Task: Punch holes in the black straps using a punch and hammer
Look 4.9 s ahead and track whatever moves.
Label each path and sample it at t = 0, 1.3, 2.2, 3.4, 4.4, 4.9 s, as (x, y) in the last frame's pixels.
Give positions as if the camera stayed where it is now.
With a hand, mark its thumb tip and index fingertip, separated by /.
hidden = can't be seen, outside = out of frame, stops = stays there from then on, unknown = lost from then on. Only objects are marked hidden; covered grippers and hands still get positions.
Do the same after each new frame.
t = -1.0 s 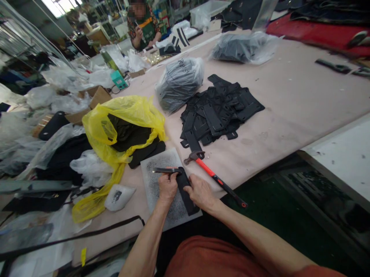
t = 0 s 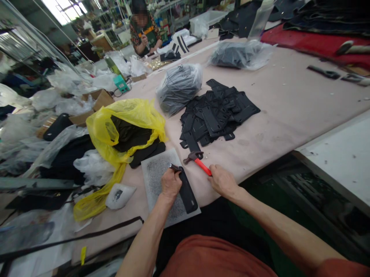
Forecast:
red-handled claw hammer: (210, 174) (224, 133) (210, 173) stops
metal hole punch: (175, 168) (177, 165) (168, 173) (148, 184) stops
black strap: (187, 192) (187, 192) (187, 192) (178, 188) (186, 188) (187, 190)
left hand: (177, 172)/(179, 169) (178, 172)/(179, 170) (175, 172)/(177, 169) (158, 182)/(159, 180) stops
right hand: (210, 176)/(211, 172) (213, 157)/(216, 162) (192, 175)/(193, 171) (178, 184)/(178, 182) (172, 183)/(182, 169) (183, 180)/(185, 179)

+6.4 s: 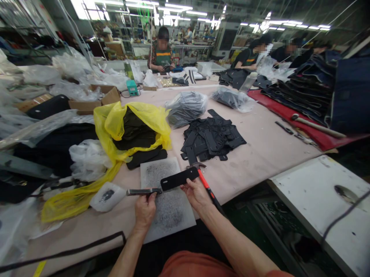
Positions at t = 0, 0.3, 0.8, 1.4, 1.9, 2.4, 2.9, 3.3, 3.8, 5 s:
metal hole punch: (144, 192) (152, 196) (151, 196) (150, 196) (152, 195) (154, 195) (154, 195) (155, 194) (153, 194) (148, 193)
black strap: (180, 178) (178, 176) (177, 174) (194, 151) (186, 144) hidden hidden hidden hidden hidden
black strap: hidden hidden hidden hidden hidden hidden hidden (142, 158) (141, 158) (178, 182)
right hand: (186, 179)/(189, 176) (183, 177)/(187, 172) (183, 173)/(186, 172) (201, 141)/(204, 143) (189, 139)/(189, 136) (148, 158)/(145, 154) (149, 161)/(150, 151) (152, 156)/(151, 155) (154, 154)/(153, 154) (189, 171)/(187, 166)

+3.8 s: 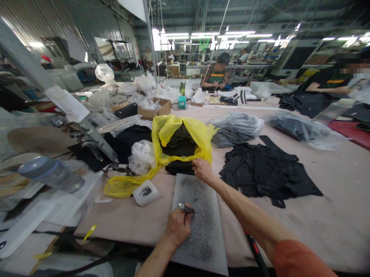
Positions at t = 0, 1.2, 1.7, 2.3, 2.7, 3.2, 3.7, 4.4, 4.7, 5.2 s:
metal hole punch: (186, 209) (182, 205) (181, 204) (183, 204) (195, 201) (206, 202) (206, 201) (211, 201) stops
black strap: (181, 167) (211, 206) (220, 200) (216, 232) (215, 233) stops
left hand: (189, 214)/(192, 209) (190, 210)/(191, 207) (189, 210)/(191, 207) (191, 210)/(191, 206) (202, 207)/(203, 204) (212, 206)/(214, 205) stops
right hand: (194, 167)/(193, 167) (229, 200)/(227, 193) (237, 209)/(239, 206) (229, 253)/(231, 263) (226, 245)/(229, 230) (208, 244)/(218, 220) (209, 244)/(218, 219) (226, 240)/(228, 221) (255, 241)/(256, 234) (251, 232)/(249, 238)

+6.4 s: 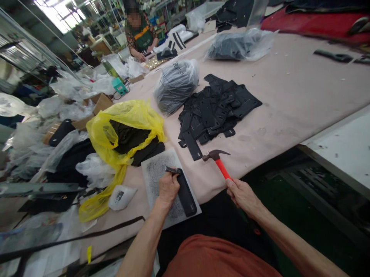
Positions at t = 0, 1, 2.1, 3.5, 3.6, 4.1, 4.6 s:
red-handled claw hammer: (229, 182) (204, 172) (201, 168) (208, 173) stops
metal hole punch: (172, 171) (176, 172) (174, 168) (164, 173) stops
right hand: (226, 180)/(226, 189) (199, 179)/(211, 183) (193, 183)/(191, 169) (181, 176)/(179, 178) (182, 182)/(182, 183) (239, 193)/(239, 193) (255, 194)/(254, 188)

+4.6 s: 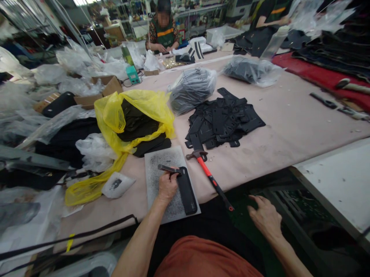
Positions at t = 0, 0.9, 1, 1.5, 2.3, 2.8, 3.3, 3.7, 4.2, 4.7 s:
metal hole punch: (169, 169) (172, 168) (173, 168) (173, 166) (175, 167) (173, 169) (172, 168) (174, 169) (176, 168) (179, 167)
left hand: (175, 172)/(179, 170) (181, 170)/(183, 168) stops
right hand: (252, 203)/(250, 197) (187, 208)/(188, 182) stops

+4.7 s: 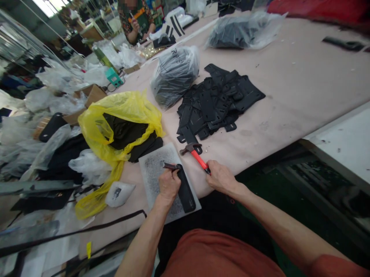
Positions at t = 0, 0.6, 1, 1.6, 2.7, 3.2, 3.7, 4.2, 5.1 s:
red-handled claw hammer: (208, 170) (211, 170) (210, 170) (210, 168) hidden (206, 178) (203, 168) (204, 171) (204, 171)
metal hole punch: (171, 167) (173, 166) (172, 165) (172, 166) (174, 162) (178, 167) (173, 165) (157, 165) (159, 174)
left hand: (175, 170)/(176, 166) (175, 170)/(176, 167) (175, 170)/(176, 168) (174, 170)/(176, 166) (176, 171)/(177, 167) (176, 171)/(177, 168) (174, 171)/(177, 168) (166, 168)/(168, 166) (167, 173)/(170, 170)
right hand: (211, 174)/(208, 170) (204, 174)/(206, 172) (203, 170)/(205, 172) (202, 169)/(205, 172) unknown

